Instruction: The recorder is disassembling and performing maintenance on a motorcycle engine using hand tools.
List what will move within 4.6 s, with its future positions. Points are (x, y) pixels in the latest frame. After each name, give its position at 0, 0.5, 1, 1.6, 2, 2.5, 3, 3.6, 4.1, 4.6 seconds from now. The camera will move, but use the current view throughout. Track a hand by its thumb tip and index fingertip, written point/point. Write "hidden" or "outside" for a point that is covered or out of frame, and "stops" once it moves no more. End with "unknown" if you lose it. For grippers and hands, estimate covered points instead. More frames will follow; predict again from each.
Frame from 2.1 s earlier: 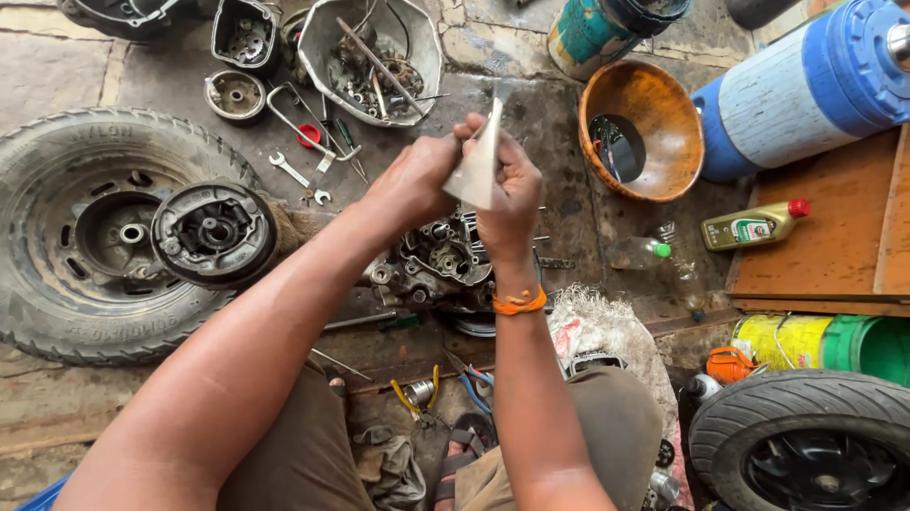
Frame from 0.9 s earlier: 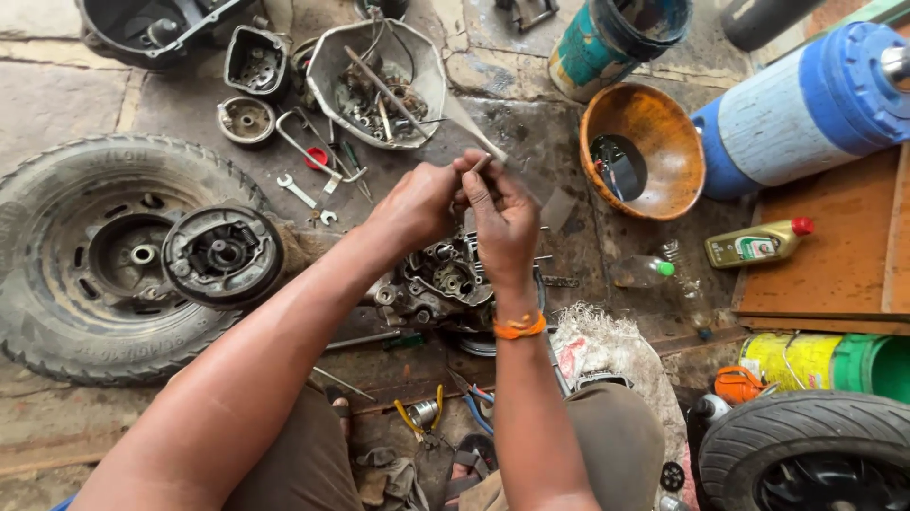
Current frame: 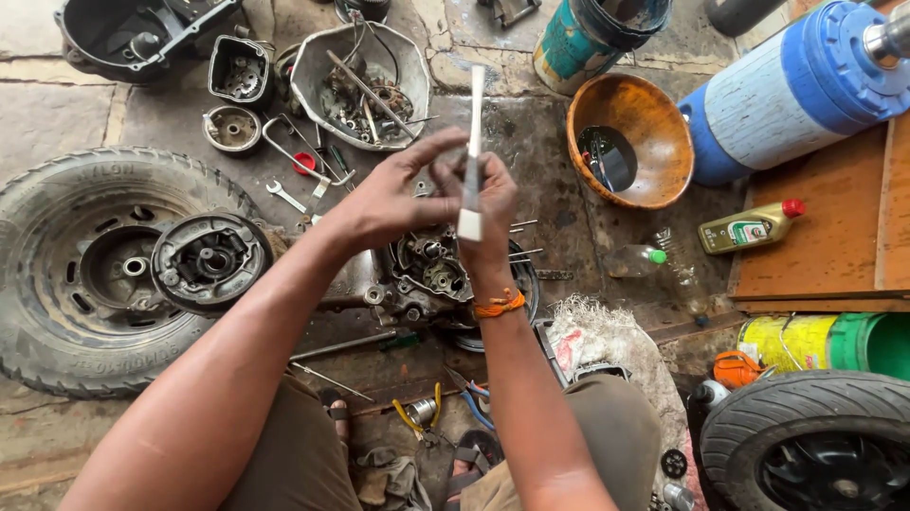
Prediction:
T-handle socket wrench with black tape: (472, 159) (453, 158) (482, 176) (415, 146) (444, 168) (412, 160) (453, 180) (423, 159) (452, 171) (431, 150)
left hand: (451, 219)/(459, 125) (471, 134)/(445, 125) (541, 163)/(500, 169) (465, 156)/(439, 159) (467, 127)/(477, 150) (465, 153)/(439, 149) (486, 189)/(481, 185) (394, 129)/(395, 127) (444, 99)/(432, 133) (419, 97)/(396, 89)
right hand: (442, 165)/(451, 170) (435, 197)/(442, 186) (508, 222)/(518, 199) (531, 214)/(543, 191) (528, 213)/(541, 188) (520, 218)/(534, 193) (512, 212)/(526, 186) (470, 169)/(473, 140) (480, 225)/(490, 202) (438, 177)/(414, 159)

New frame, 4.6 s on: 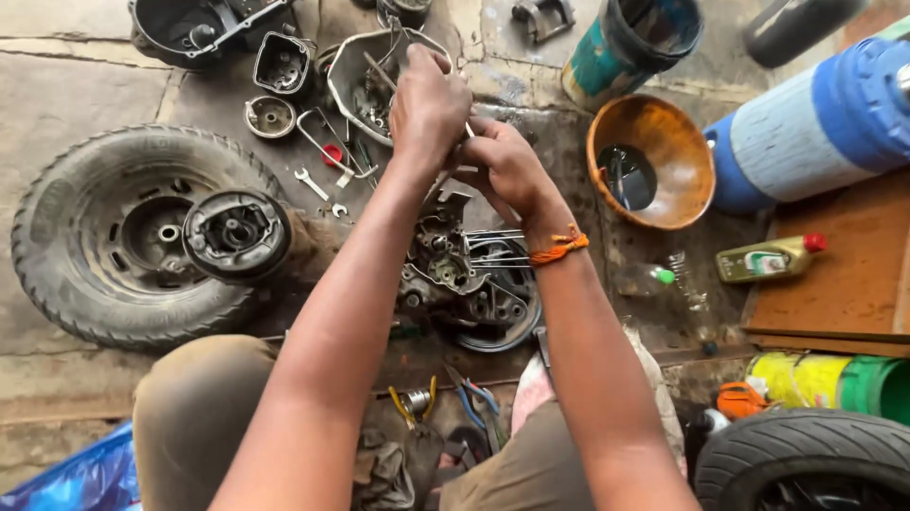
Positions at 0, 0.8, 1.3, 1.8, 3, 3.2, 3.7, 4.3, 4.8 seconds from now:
T-handle socket wrench with black tape: (461, 128) (490, 155) (476, 141) (483, 146) (473, 134) (474, 138) (483, 142) (487, 153) (508, 157)
left hand: (455, 76)/(434, 67) (547, 115)/(533, 132) (523, 164)/(440, 163) (516, 144)/(444, 180) (463, 78)/(450, 97) (451, 81)/(447, 96) (487, 86)/(475, 91) (476, 115)/(462, 110) (505, 122)/(503, 114)
right hand: (464, 153)/(443, 134) (487, 138)/(497, 127) (470, 157)/(471, 124) (483, 139)/(501, 152) (469, 191)/(472, 171) (484, 189)/(500, 164) (475, 190)/(484, 172) (478, 186)/(461, 164) (485, 175)/(473, 146)

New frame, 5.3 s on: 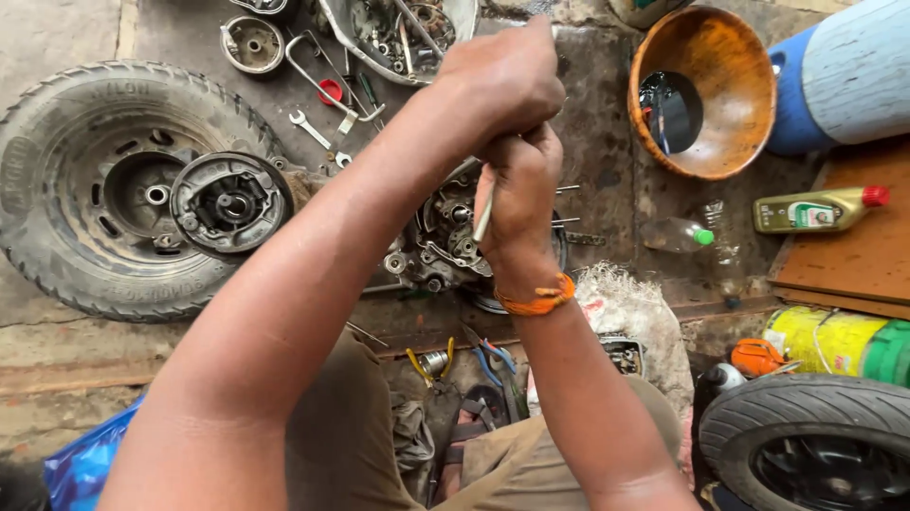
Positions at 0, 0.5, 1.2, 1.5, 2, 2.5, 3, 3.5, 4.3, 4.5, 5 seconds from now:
T-handle socket wrench with black tape: (512, 136) (504, 108) (490, 130) (484, 123) (495, 119) (473, 113) (551, 81) (566, 98) (565, 78) (603, 89) (669, 210)
left hand: (539, 83)/(530, 44) (547, 101)/(519, 90) (564, 159)/(460, 155) (559, 138)/(465, 160) (557, 161)/(472, 134) (448, 158)/(455, 149) (510, 142)/(507, 132) (512, 159)/(496, 160) (524, 119)/(509, 120) (538, 133)/(529, 131) (588, 247)/(584, 235)
right hand: (489, 135)/(490, 108) (508, 92)/(499, 77) (481, 140)/(479, 105) (466, 118)/(489, 105) (478, 94)/(498, 80) (469, 129)/(476, 92) (515, 96)/(536, 71) (579, 96)/(586, 58) (589, 64)/(588, 43) (626, 77)/(632, 44) (698, 218)/(703, 183)

